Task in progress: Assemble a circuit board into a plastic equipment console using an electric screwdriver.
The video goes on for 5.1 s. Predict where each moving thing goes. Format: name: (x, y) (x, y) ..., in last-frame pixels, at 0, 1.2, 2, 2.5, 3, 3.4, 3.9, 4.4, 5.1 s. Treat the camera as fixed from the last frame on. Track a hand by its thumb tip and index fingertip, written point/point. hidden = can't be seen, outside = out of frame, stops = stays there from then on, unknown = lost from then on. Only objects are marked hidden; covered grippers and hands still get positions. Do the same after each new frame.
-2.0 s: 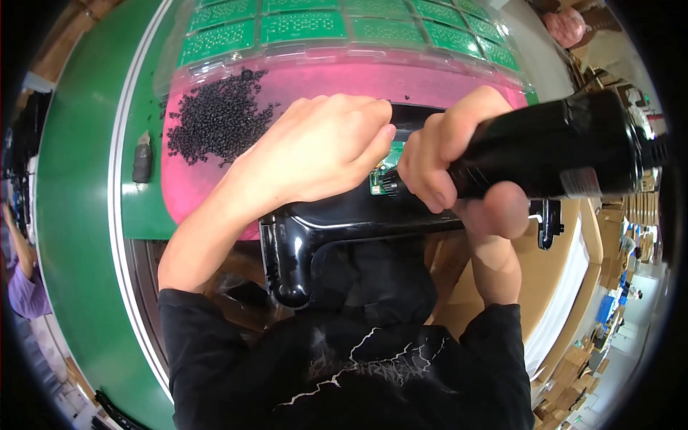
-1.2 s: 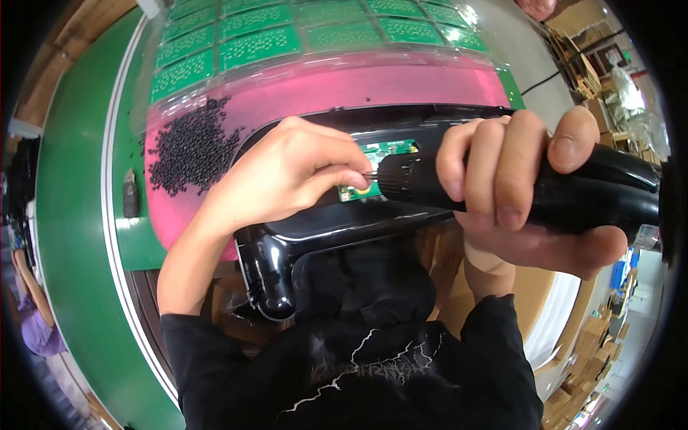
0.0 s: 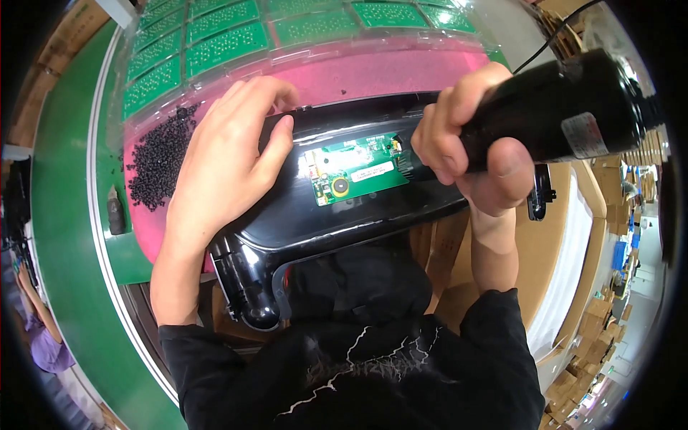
black electric screwdriver: (532, 116) (461, 56) stops
black plastic console housing: (360, 188) (194, 229) (67, 252) (103, 371) stops
black plastic console housing: hidden hidden hidden (590, 261) (587, 285) (607, 312) (623, 301) (453, 240) (442, 189)
left hand: (283, 125)/(286, 102) (72, 271)/(54, 256) (53, 258)/(41, 249) (304, 120)/(323, 95) (523, 285)/(524, 284) (521, 323)/(530, 323) (564, 318)/(608, 308) (296, 232)/(302, 180) (389, 92)/(377, 88)
right hand: (516, 151)/(457, 104) (586, 258)/(593, 262) (568, 297)/(568, 305) (573, 295)/(570, 308) (587, 314)/(577, 321) (619, 328)/(611, 339) unknown

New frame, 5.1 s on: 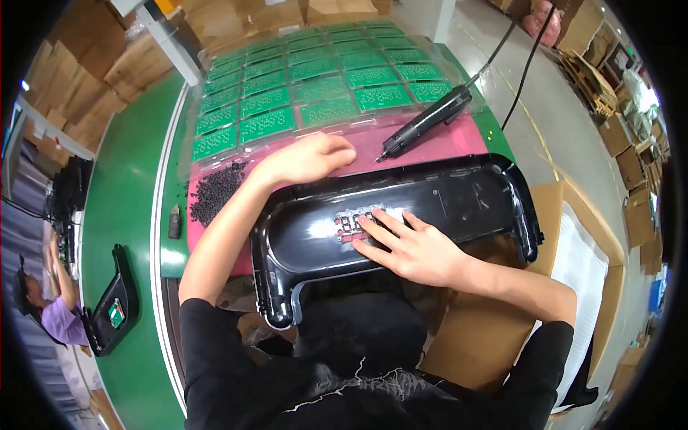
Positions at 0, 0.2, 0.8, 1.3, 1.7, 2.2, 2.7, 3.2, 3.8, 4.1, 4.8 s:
black electric screwdriver: (426, 123) (426, 123) (426, 123) (426, 123) (426, 123) (426, 123) (426, 123) (426, 123) (405, 107) (390, 71) (369, 158)
black plastic console housing: (392, 224) (381, 226) (379, 221) (362, 221) stops
green circuit board: (383, 98) (383, 98) (382, 97) (337, 153) (347, 225) (342, 208) (344, 211) (345, 210) (344, 204) stops
left hand: (351, 156)/(350, 155) (335, 198)/(338, 176) (314, 182)/(319, 170) (309, 191)/(313, 149) (302, 240)/(320, 186) (304, 231)/(311, 192) unknown
right hand: (390, 257)/(366, 238) (396, 160)/(391, 141) (387, 83)/(380, 80) (357, 170)/(334, 148) (392, 202)/(389, 195) (378, 224)/(374, 184) (378, 222)/(371, 183) (381, 222)/(373, 180) (393, 97)/(404, 99) (377, 57)/(384, 23) (413, 109)/(360, 113)

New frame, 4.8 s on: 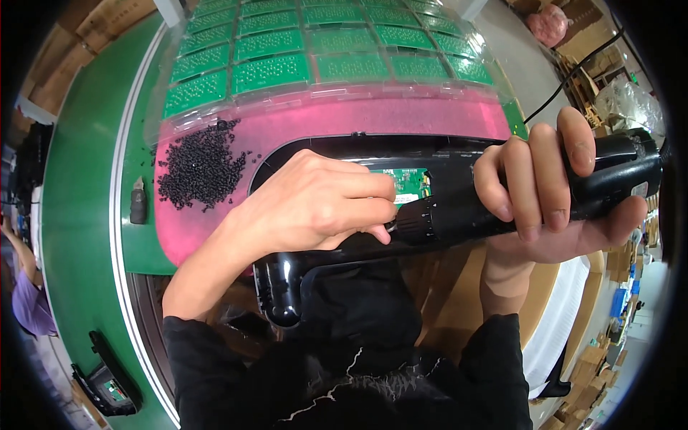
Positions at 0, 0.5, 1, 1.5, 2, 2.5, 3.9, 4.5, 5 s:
black electric screwdriver: (527, 193) (541, 230) (518, 230) (533, 158) (502, 142) (495, 208) (431, 132) (440, 125) (497, 188)
left hand: (375, 233)/(376, 212) (382, 199)/(389, 191) (379, 208)/(381, 203) (368, 208)/(363, 196) (364, 204)/(367, 192) (378, 203)/(378, 195) (358, 159)/(369, 138) (354, 163)/(367, 149) (370, 191)/(379, 182)
right hand: (641, 217)/(586, 164) (639, 302)/(637, 233) (613, 332)/(615, 243) (586, 158)/(514, 127) (562, 133)/(496, 113) (619, 266)/(578, 179) (523, 114)/(413, 99) (536, 115)/(410, 97) (640, 210)/(577, 144)

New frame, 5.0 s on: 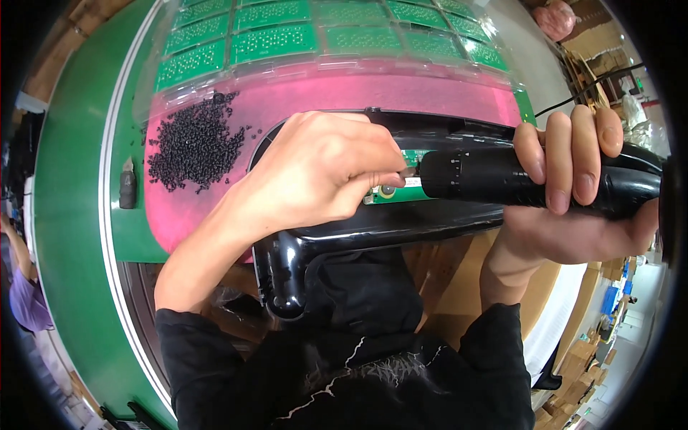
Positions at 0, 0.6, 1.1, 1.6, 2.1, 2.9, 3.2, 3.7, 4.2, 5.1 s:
black electric screwdriver: (532, 180) (535, 210) (526, 193) (493, 182) (530, 217) (557, 179) (547, 174) (534, 181) (538, 165) (545, 167)
left hand: (383, 172)/(394, 163) (383, 190)/(390, 173) (379, 151)/(384, 146) (378, 146)/(376, 137) (382, 181)/(381, 167) (372, 155)/(379, 138) (362, 135)/(374, 114) (349, 137)/(362, 104) (349, 143)/(358, 105) unknown
right hand: (660, 221)/(612, 145) (627, 324)/(621, 201) (632, 267)/(561, 163) (587, 234)/(470, 142) (610, 328)/(560, 193) (621, 232)/(549, 150) (627, 220)/(553, 146) (619, 241)/(562, 152) (618, 213)/(549, 146) (612, 216)/(532, 145)

